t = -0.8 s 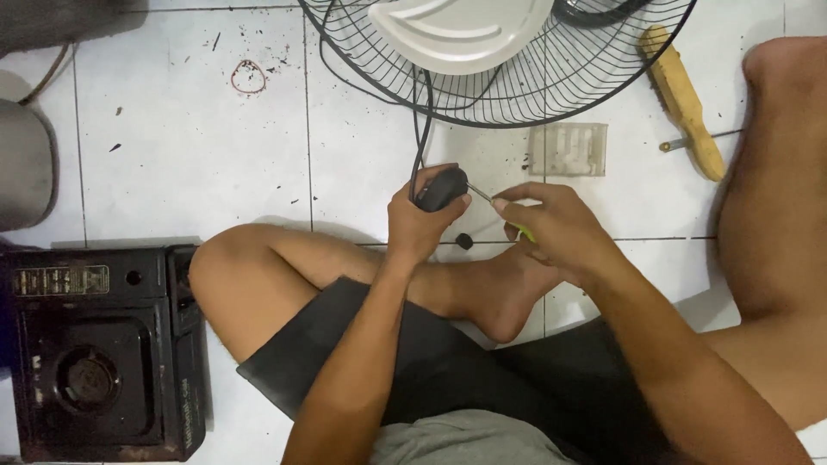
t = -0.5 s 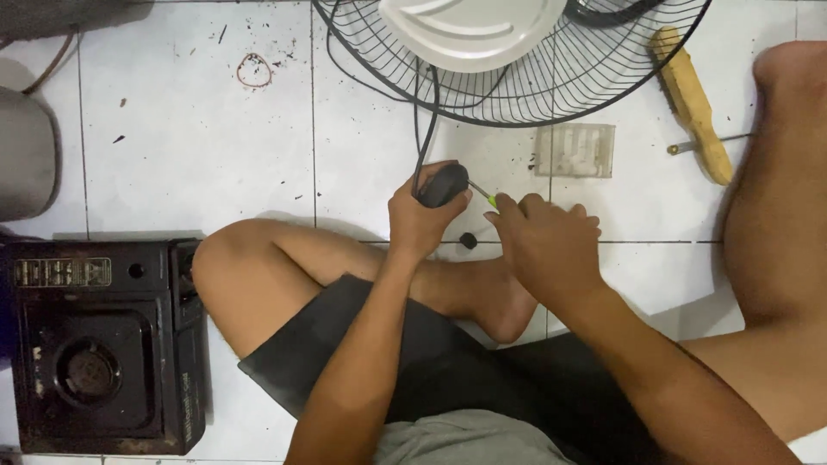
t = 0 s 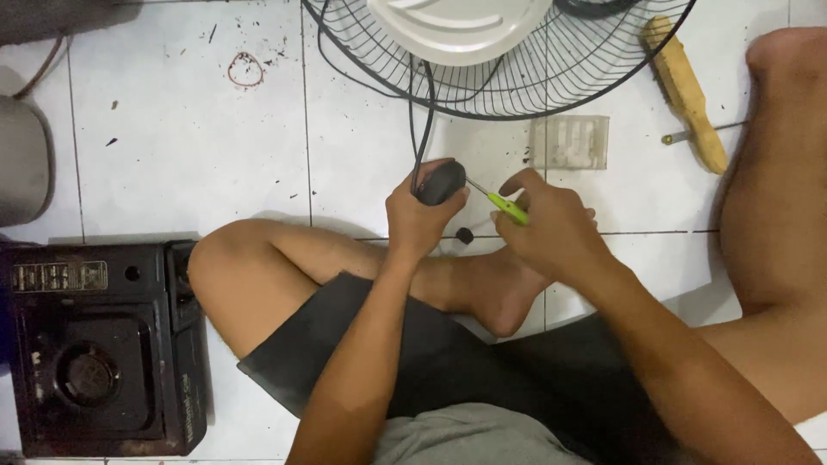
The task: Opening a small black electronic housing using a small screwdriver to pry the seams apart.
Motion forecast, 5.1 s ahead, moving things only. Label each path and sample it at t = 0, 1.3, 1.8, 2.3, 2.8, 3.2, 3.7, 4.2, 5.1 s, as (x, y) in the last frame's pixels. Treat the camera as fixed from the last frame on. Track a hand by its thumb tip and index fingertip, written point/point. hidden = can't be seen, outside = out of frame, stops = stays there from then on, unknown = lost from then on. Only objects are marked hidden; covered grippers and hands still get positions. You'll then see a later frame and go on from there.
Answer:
small black electronic housing with cable: (441, 182) (442, 185) (444, 187) (444, 185) (442, 186) (440, 185) (445, 189) (442, 186) (407, 150)
green-handled screwdriver: (501, 204) (508, 209) (512, 212) (482, 191) (496, 199) (525, 188) (485, 201) (497, 203) (488, 186)
left hand: (467, 188)/(448, 167) (470, 193)/(451, 166) (473, 193)/(453, 169) (469, 192)/(450, 170) (472, 190)/(453, 169) (432, 163)/(432, 161) (419, 158)/(444, 180) (416, 147)/(455, 167) (419, 173)/(394, 150)
right hand: (503, 220)/(509, 194) (494, 203)/(493, 191) (501, 193)/(495, 188) (500, 208)/(490, 190) (493, 191)/(490, 188) (536, 199)/(536, 190) (464, 207)/(470, 201) (480, 212)/(480, 209) (493, 214)/(495, 175)

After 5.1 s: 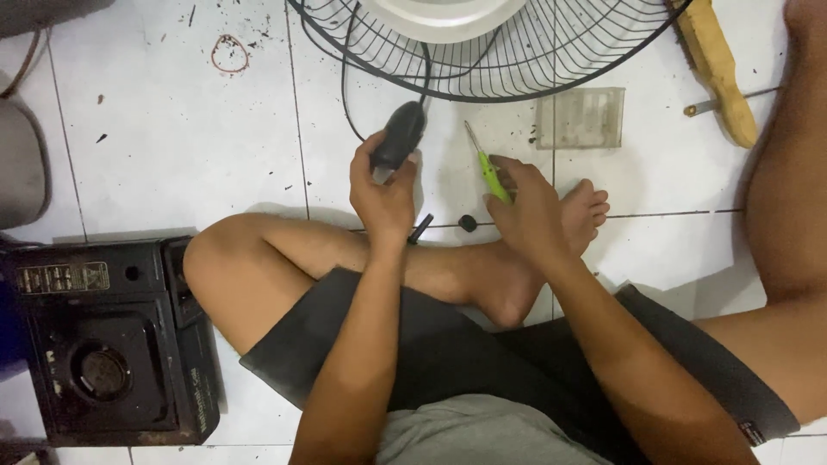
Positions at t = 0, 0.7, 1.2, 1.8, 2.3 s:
small black electronic housing with cable: (401, 134) (457, 129) (449, 137) (430, 150) (440, 148)
small black round knob: (468, 223) (482, 211) (470, 178) (466, 162) (464, 161)
left hand: (413, 158)/(385, 135) (417, 159)/(395, 151) (453, 144)/(438, 157) (436, 164)/(430, 144) (428, 147)/(431, 145)
right hand: (492, 200)/(494, 158) (467, 215)/(473, 200) (476, 175)/(477, 141) (465, 170)/(473, 147) (466, 163)/(472, 140)

